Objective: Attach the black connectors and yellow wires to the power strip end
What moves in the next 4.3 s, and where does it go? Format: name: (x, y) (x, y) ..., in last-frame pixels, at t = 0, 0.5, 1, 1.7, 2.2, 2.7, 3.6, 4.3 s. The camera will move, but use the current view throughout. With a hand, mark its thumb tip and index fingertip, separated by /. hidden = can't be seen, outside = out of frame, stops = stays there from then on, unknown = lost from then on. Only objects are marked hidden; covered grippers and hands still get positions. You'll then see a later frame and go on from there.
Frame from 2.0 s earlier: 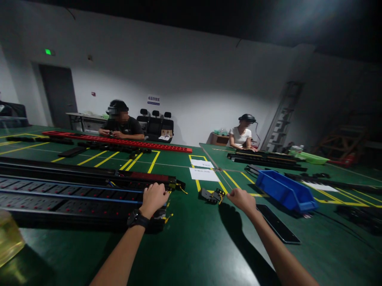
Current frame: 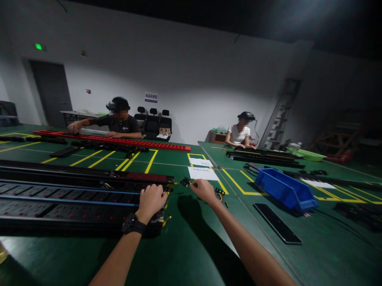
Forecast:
right hand: (193, 185)/(193, 189) (212, 187)/(214, 192) (206, 193)/(207, 202) (198, 204)/(201, 211) (197, 205)/(201, 211) (197, 204)/(201, 211) (197, 204)/(201, 211) (221, 184)/(222, 190)

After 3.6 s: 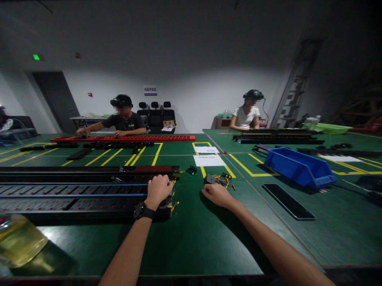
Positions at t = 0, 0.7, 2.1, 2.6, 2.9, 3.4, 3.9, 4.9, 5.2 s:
small yellow terminal piece: (233, 188) hidden hidden (178, 193) (176, 195) (175, 201) stops
left hand: (169, 182)/(167, 185) (169, 182)/(167, 185) (173, 185)/(173, 187) (175, 198)/(177, 196) (171, 196)/(172, 196) (170, 200)/(172, 200) (168, 199)/(169, 202) (173, 207)/(173, 207) (172, 206)/(172, 206)
right hand: (203, 190)/(207, 196) (226, 169)/(227, 175) unknown

